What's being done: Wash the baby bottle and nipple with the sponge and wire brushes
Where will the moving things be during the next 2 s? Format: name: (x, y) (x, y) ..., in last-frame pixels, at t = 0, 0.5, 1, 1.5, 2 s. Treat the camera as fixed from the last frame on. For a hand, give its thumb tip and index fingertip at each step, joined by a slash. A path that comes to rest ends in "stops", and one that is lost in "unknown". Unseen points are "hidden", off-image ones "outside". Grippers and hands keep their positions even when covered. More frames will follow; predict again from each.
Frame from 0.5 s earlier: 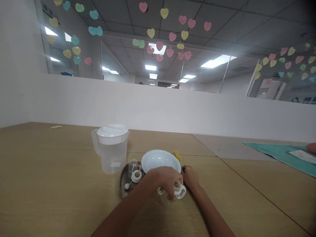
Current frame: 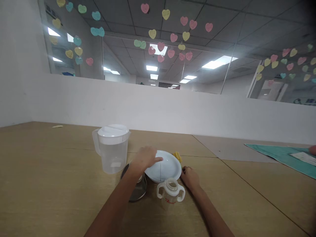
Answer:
left hand: (162, 160)/(157, 155) (153, 171)/(153, 164) (155, 178)/(153, 166) (157, 178)/(153, 171) (152, 169)/(151, 164)
right hand: (182, 170)/(183, 173) (182, 170)/(183, 173) (181, 170)/(183, 173) (186, 163)/(185, 163) (164, 160)/(162, 162)

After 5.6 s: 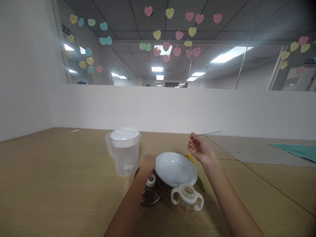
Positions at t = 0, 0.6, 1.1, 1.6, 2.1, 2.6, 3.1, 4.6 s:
thin wire brush: (203, 134) (206, 138) (207, 138) (207, 138) (208, 138) (209, 139) hidden (220, 140)
clear nipple with weighted straw: hidden (144, 188) (144, 186) (146, 181) (145, 181) (145, 177) (149, 158) (181, 141)
white bottle collar ring: (151, 180) (151, 180) (149, 180) (153, 190) stops
right hand: (191, 136)/(192, 134) (191, 137)/(193, 135) (190, 138)/(192, 136) (191, 138)/(193, 135) (192, 138)/(194, 135) (193, 138)/(195, 135) (175, 141)/(174, 141) (197, 128)/(201, 145)

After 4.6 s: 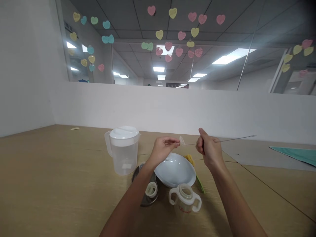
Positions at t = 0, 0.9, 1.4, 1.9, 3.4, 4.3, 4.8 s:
thin wire brush: (220, 141) (216, 149) (210, 131) (208, 130) (204, 134) (189, 144) (194, 141)
clear nipple with weighted straw: (180, 142) (173, 146) (172, 140) (176, 138) (181, 142) (183, 147) (186, 142)
left hand: (180, 145)/(180, 143) (171, 148)/(176, 148) (172, 141)/(175, 142) (175, 140)/(176, 139) (183, 143)/(181, 143) (190, 145)/(187, 146) (188, 144)/(187, 144)
right hand: (197, 128)/(201, 146) (188, 134)/(189, 132) (186, 136)/(186, 136) (184, 138)/(184, 137) (191, 132)/(188, 141) (195, 130)/(190, 144) (195, 133)/(198, 147)

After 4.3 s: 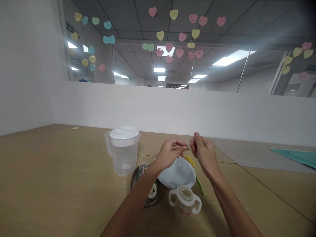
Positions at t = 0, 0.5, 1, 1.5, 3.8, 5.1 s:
thin wire brush: (190, 145) (195, 142) (213, 139) hidden (254, 147) hidden
clear nipple with weighted straw: (184, 149) (187, 143) (193, 145) (187, 145) hidden (180, 181)
right hand: (196, 132)/(191, 146) (196, 134)/(199, 149) (226, 126)/(227, 145) (257, 128)/(254, 144) (222, 137)/(234, 168) (181, 167)/(182, 170)

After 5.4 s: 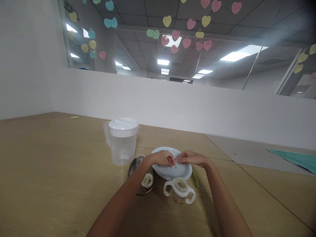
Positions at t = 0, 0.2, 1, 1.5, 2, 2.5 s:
clear nipple with weighted straw: (175, 164) (170, 163) (190, 141) (203, 147) (190, 162) (181, 171)
left hand: (171, 167)/(175, 168) (169, 161)/(172, 163) (186, 168)/(187, 148) (186, 196)/(186, 168) (181, 197)/(180, 181) (175, 196)/(177, 176)
right hand: (176, 161)/(177, 163) (175, 159)/(175, 162) (181, 143)/(183, 138) (196, 148)/(197, 141) (184, 165)/(184, 161) (179, 182)/(180, 173)

